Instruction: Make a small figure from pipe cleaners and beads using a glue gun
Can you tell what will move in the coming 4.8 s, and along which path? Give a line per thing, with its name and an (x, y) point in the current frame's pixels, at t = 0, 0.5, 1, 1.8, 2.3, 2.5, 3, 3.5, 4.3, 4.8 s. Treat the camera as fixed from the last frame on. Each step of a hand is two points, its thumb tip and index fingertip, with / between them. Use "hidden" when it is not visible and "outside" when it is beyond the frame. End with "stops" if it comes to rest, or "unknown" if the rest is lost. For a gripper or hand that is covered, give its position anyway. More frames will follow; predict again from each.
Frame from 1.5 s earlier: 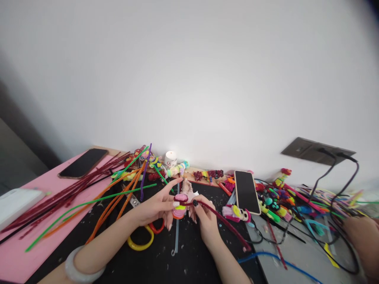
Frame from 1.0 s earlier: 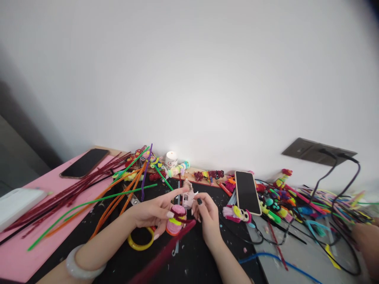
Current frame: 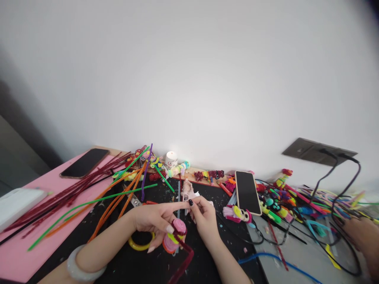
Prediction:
pink and yellow pipe cleaner figure with dark red stem: (175, 237) (175, 234) (175, 229) (179, 214) (179, 218) stops
left hand: (169, 232)/(194, 206) (168, 230)/(193, 207) (170, 225)/(192, 201) (181, 212)/(180, 182) (182, 219)/(181, 186) stops
right hand: (188, 199)/(189, 210) (200, 194)/(191, 201) (200, 194)/(192, 202) (200, 194)/(196, 195) stops

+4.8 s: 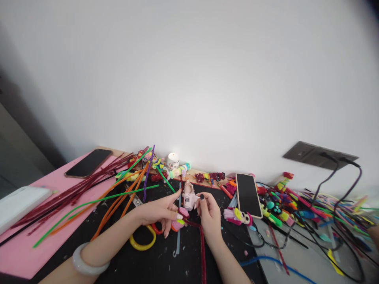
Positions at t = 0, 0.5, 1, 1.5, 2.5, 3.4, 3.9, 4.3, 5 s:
pink and yellow pipe cleaner figure with dark red stem: (179, 219) (180, 220) (180, 219) (180, 219) (180, 220) (181, 202) (182, 200) stops
left hand: (183, 219)/(184, 187) (184, 219)/(183, 187) (184, 219)/(182, 188) (184, 219)/(183, 188) (183, 219)/(183, 188) (184, 201)/(183, 181) (188, 201)/(184, 190) (189, 202)/(177, 194) (188, 200)/(174, 194)
right hand: (200, 194)/(196, 198) (200, 194)/(195, 198) (200, 194)/(196, 198) (200, 194)/(196, 198) (199, 194)/(196, 197) (192, 206)/(191, 199) (187, 205)/(190, 203) (188, 202)/(189, 205) (189, 201)/(190, 206)

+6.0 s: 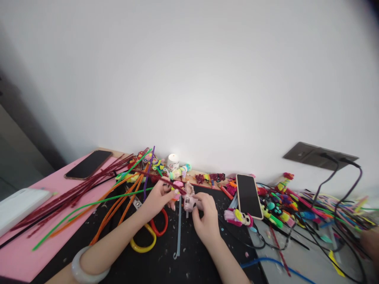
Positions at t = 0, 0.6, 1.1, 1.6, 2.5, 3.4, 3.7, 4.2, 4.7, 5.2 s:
pale pink glue gun: (189, 200) (191, 198) (200, 199) stops
left hand: (183, 191)/(170, 188) (179, 187)/(172, 186) (178, 185)/(170, 186) stops
right hand: (197, 207)/(191, 199) (198, 205)/(196, 194) (195, 204)/(192, 204) (190, 202)/(192, 207) (192, 203)/(193, 208) (195, 203)/(195, 207) stops

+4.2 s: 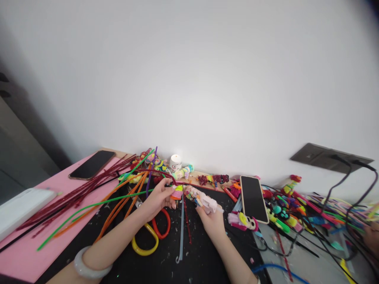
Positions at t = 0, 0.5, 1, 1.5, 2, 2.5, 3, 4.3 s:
pink and yellow pipe cleaner figure with dark red stem: (177, 192) (177, 192) (176, 192) (176, 191) (175, 190) (174, 191) (172, 189) (185, 199)
pale pink glue gun: (203, 200) (203, 200) (203, 201) (204, 201) (204, 201) (204, 201) (197, 198) (194, 195)
left hand: (179, 186)/(170, 186) (178, 186)/(170, 185) (180, 186)/(170, 185) (179, 186)/(171, 185) (178, 185)/(171, 185) (176, 184)/(172, 184) (177, 182)/(168, 180) (187, 201)/(174, 193)
right hand: (198, 204)/(198, 208) (198, 204)/(199, 210) (198, 205)/(199, 209) (198, 206)/(198, 210) (198, 206)/(197, 209) (197, 205)/(197, 210) (201, 205)/(200, 192) (199, 202)/(199, 217)

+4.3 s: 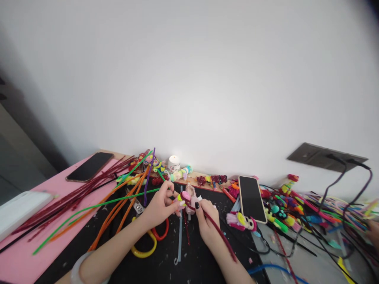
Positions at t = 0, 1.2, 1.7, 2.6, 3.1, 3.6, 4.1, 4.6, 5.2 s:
pink and yellow pipe cleaner figure with dark red stem: (183, 200) (182, 209) (183, 213) (185, 213) (187, 209) (188, 207) (188, 205) (187, 204) (186, 203)
left hand: (185, 202)/(172, 194) (182, 199)/(181, 201) (182, 202)/(187, 203) (185, 204)/(190, 208) (188, 200)/(182, 204) (186, 198)/(178, 201) (191, 207)/(173, 199) stops
right hand: (197, 203)/(198, 218) (197, 205)/(194, 217) (196, 207)/(191, 220) (196, 208)/(192, 224) (196, 207)/(188, 211) (197, 205)/(191, 213) (196, 207)/(189, 214) (195, 207)/(188, 215) (193, 207)/(185, 212)

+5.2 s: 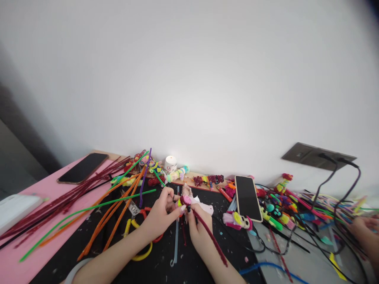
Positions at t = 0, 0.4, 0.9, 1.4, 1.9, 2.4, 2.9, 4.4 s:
pink and yellow pipe cleaner figure with dark red stem: (182, 204) (180, 203) (180, 203) (180, 203) (180, 203) (180, 202) (173, 193) (172, 187)
pale pink glue gun: (189, 194) (189, 194) (189, 194) (189, 194) (189, 194) (189, 194) (189, 194) (198, 199)
left hand: (186, 206)/(171, 201) (185, 207)/(171, 201) (185, 207)/(173, 202) (185, 207)/(171, 199) (183, 207)/(171, 200) (182, 206)/(173, 201) (175, 188)/(165, 189) (173, 187)/(165, 184)
right hand: (190, 208)/(182, 213) (190, 208)/(182, 214) (189, 211)/(183, 217) (190, 211)/(185, 217) (190, 210)/(184, 215) (189, 213)/(184, 217) (201, 208)/(199, 193) (191, 203)/(190, 198)

